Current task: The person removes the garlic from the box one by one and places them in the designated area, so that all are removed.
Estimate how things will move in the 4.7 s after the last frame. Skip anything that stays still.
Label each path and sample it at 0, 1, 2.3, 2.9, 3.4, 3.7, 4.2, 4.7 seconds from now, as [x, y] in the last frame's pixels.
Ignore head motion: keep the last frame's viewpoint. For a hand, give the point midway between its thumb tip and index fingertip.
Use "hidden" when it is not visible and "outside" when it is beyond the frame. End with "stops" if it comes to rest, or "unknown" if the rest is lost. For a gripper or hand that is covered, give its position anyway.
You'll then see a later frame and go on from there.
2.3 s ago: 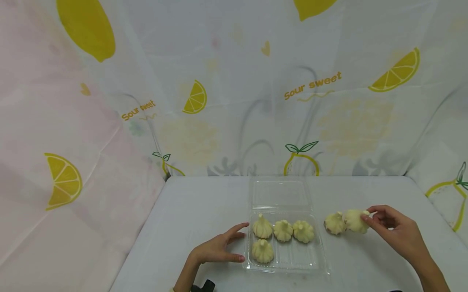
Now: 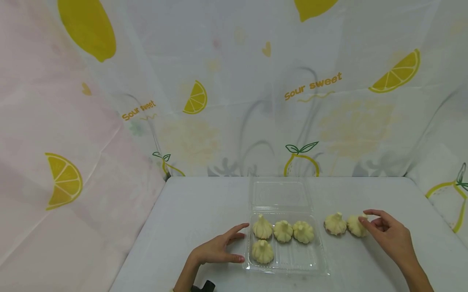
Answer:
right hand: [359, 216] [345, 218] [311, 229] [303, 233] [301, 234] [295, 236] [284, 241] [277, 245]

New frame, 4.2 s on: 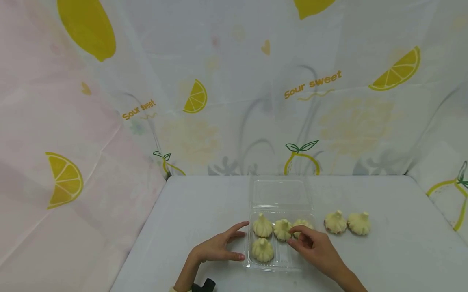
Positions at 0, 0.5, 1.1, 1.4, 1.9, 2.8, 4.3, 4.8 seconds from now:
white garlic bulb: [263, 250] [263, 250] [263, 250] [263, 250] [263, 250] [261, 251] [280, 245] [292, 236]
right hand: [284, 240] [277, 244] [268, 246] [265, 246] [261, 247] [256, 248] [277, 240] [292, 232]

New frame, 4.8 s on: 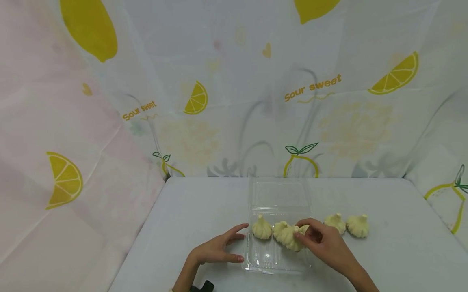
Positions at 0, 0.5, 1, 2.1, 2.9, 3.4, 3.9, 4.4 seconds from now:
white garlic bulb: [292, 238] [303, 231] [314, 227] [343, 220] [369, 216] [379, 216] [383, 219] [384, 223]
right hand: [292, 234] [305, 226] [317, 222] [349, 214] [378, 209] [389, 210] [393, 212] [392, 216]

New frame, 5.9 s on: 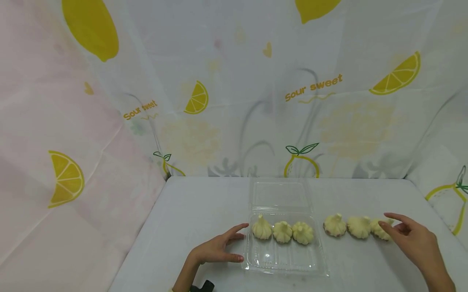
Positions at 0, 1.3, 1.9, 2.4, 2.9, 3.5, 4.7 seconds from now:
right hand: [382, 219] [346, 218] [329, 222] [320, 225] [310, 230] [304, 234] [297, 232]

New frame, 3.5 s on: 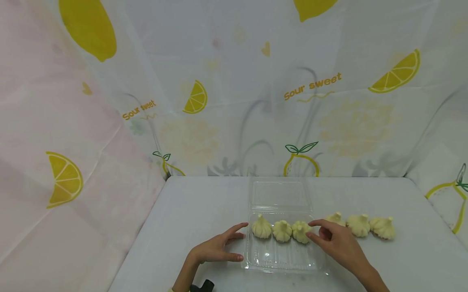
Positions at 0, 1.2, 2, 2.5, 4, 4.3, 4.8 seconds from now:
white garlic bulb: [301, 232] [302, 232] [301, 232] [301, 232] [307, 229] [313, 227] [324, 225]
right hand: [304, 233] [296, 231] [295, 231] [296, 231] [308, 223] [315, 221] [327, 219]

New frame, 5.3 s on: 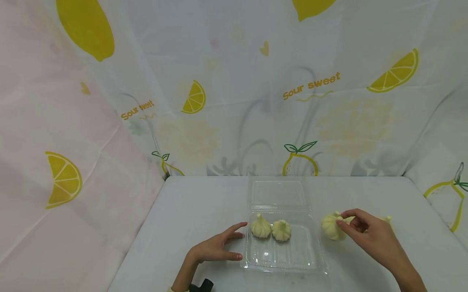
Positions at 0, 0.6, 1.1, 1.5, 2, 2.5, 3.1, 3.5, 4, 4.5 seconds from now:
white garlic bulb: [333, 228] [338, 236] [339, 241] [340, 245] stops
right hand: [336, 221] [339, 229] [338, 233] [338, 236] [338, 238] [334, 232] [322, 227] [313, 225] [301, 222] [292, 223]

